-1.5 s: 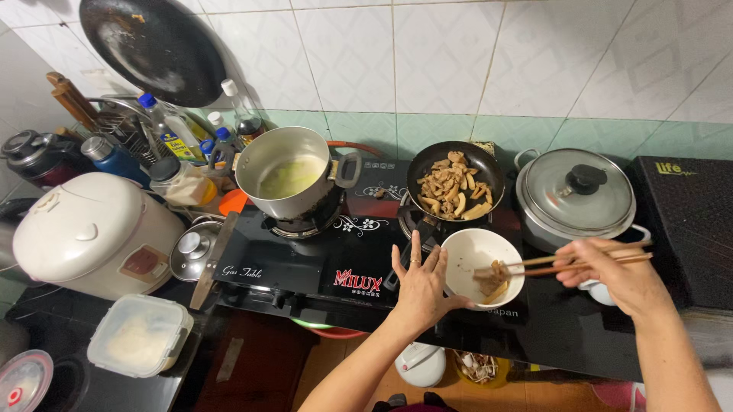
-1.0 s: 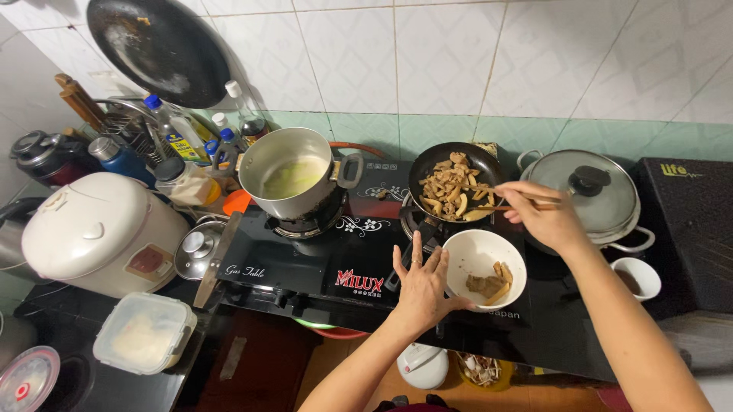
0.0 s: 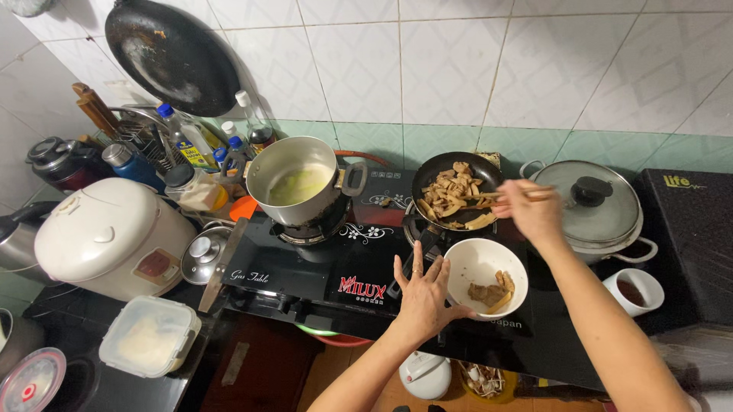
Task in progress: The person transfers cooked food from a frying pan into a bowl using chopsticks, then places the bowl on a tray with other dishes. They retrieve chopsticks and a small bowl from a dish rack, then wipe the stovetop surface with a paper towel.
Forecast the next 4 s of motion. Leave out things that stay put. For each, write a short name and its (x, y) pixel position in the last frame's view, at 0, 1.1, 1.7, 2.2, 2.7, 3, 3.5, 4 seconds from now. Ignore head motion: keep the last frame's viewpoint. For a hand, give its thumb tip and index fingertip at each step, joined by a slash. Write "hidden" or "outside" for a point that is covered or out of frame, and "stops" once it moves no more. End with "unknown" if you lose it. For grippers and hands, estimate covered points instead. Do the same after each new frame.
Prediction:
wooden chopsticks: (510, 198) (565, 270) (544, 198) (514, 194) (529, 200) (508, 207) stops
right hand: (506, 185)/(498, 193) (578, 258)/(561, 261) (559, 188)/(545, 188) (528, 184)/(518, 186) (540, 194)/(531, 196) (522, 198)/(513, 194) (517, 201)/(507, 201) (516, 199)/(506, 201)

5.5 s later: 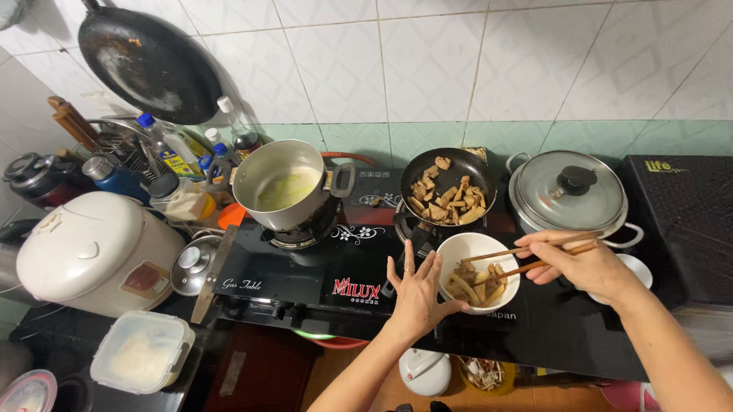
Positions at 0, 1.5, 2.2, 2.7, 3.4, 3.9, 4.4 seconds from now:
wooden chopsticks: (533, 256) (513, 205) (544, 239) (502, 213) (466, 221) (555, 250) (496, 206)
right hand: (537, 244)/(524, 242) (525, 198)/(519, 200) (558, 224)/(543, 227) (501, 215)/(492, 212) (470, 226)/(468, 219) (557, 248)/(549, 245) (504, 209)/(500, 205)

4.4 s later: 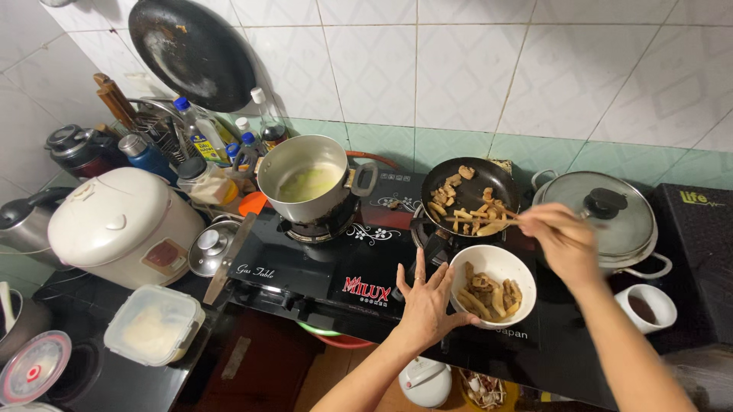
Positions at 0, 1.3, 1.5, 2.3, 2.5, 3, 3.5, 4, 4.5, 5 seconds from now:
wooden chopsticks: (521, 222) (529, 231) (572, 277) (504, 226) (494, 241) (512, 233) (559, 227) (572, 288) (513, 191) (486, 204)
cooked meat slices: (470, 209) (469, 210) (472, 208) (473, 211) (478, 211) (484, 211) (486, 216) (487, 216) (487, 216) (476, 224)
right hand: (529, 226)/(524, 221) (530, 228)/(528, 228) (563, 269)/(556, 268) (491, 225)/(491, 220) (481, 239)/(482, 233) (503, 235)/(504, 234) (581, 221)/(575, 224) (577, 283)/(565, 285) (510, 189)/(512, 186) (480, 207)/(478, 200)

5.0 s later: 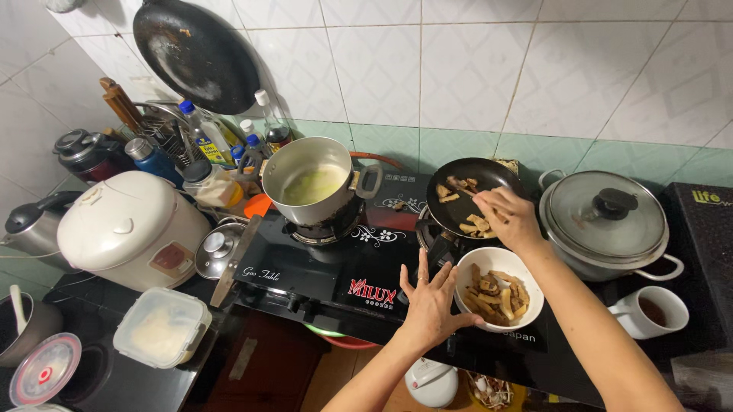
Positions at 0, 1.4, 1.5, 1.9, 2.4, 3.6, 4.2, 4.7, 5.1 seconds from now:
wooden chopsticks: (486, 201) (492, 229) (475, 224) (494, 218) (491, 193) (488, 207) (571, 262) (503, 246) (511, 239)
cooked meat slices: (476, 222) (490, 292) stops
left hand: (482, 326)/(452, 269) (487, 331)/(455, 269) (485, 331)/(454, 270) (485, 332)/(453, 271) (487, 332)/(456, 270) (487, 329)/(455, 269) (477, 304)/(449, 260) (437, 277)/(412, 243) (427, 263)/(413, 251)
right hand: (479, 205)/(478, 198) (486, 240)/(484, 224) (469, 236)/(466, 222) (493, 225)/(489, 218) (494, 197)/(487, 195) (498, 225)/(494, 216) (569, 264)/(554, 260) (498, 255)/(494, 247) (510, 245)/(503, 239)

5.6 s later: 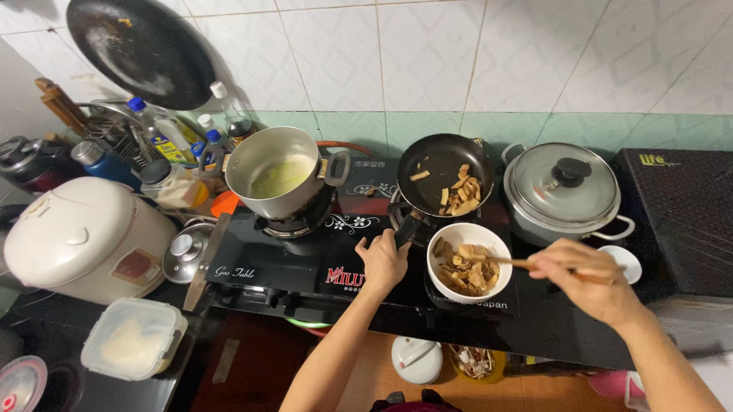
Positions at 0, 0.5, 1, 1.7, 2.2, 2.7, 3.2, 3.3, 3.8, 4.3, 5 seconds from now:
wooden chopsticks: (538, 265) (554, 221) (492, 220) (539, 208) (487, 229) (531, 207) (540, 254) (515, 264) (505, 222) (485, 170) (503, 183)
small black frying pan: (446, 175) (457, 167) (450, 165) (444, 173) (443, 179) (441, 181) (432, 180) stops
left hand: (408, 245)/(396, 239) (405, 245)/(394, 233) (406, 245)/(392, 233) (404, 247)/(391, 239) (404, 249)/(392, 241) (401, 249)/(389, 237) (421, 254)/(408, 225) (447, 279)/(425, 237) (465, 306)/(435, 246) (470, 303)/(429, 242) (473, 310)/(427, 243)
right hand: (540, 264)/(531, 262) (544, 222)/(542, 213) (485, 231)/(487, 222) (560, 197)/(544, 200) (484, 232)/(482, 226) (546, 199)/(533, 201) (548, 251)/(537, 252) (521, 272)/(512, 267) (515, 235)/(510, 223) (476, 159)/(479, 168) (506, 179)/(499, 182)

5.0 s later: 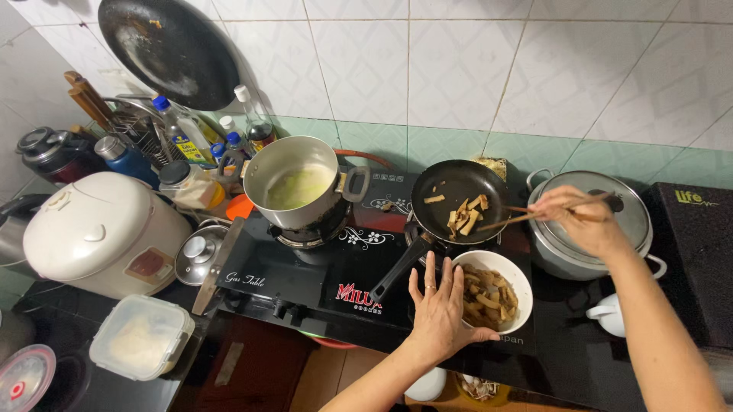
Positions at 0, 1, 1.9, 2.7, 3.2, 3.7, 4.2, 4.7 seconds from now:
wooden chopsticks: (541, 213) (508, 234) (555, 238) (502, 199) (487, 224) (498, 221) (485, 238) (548, 245)
right hand: (545, 209)/(536, 211) (509, 240)/(506, 236) (578, 228)/(563, 229) (503, 196)/(500, 193) (483, 224)/(480, 222) (499, 223)/(497, 220) (494, 255)/(488, 244) (572, 234)/(557, 235)

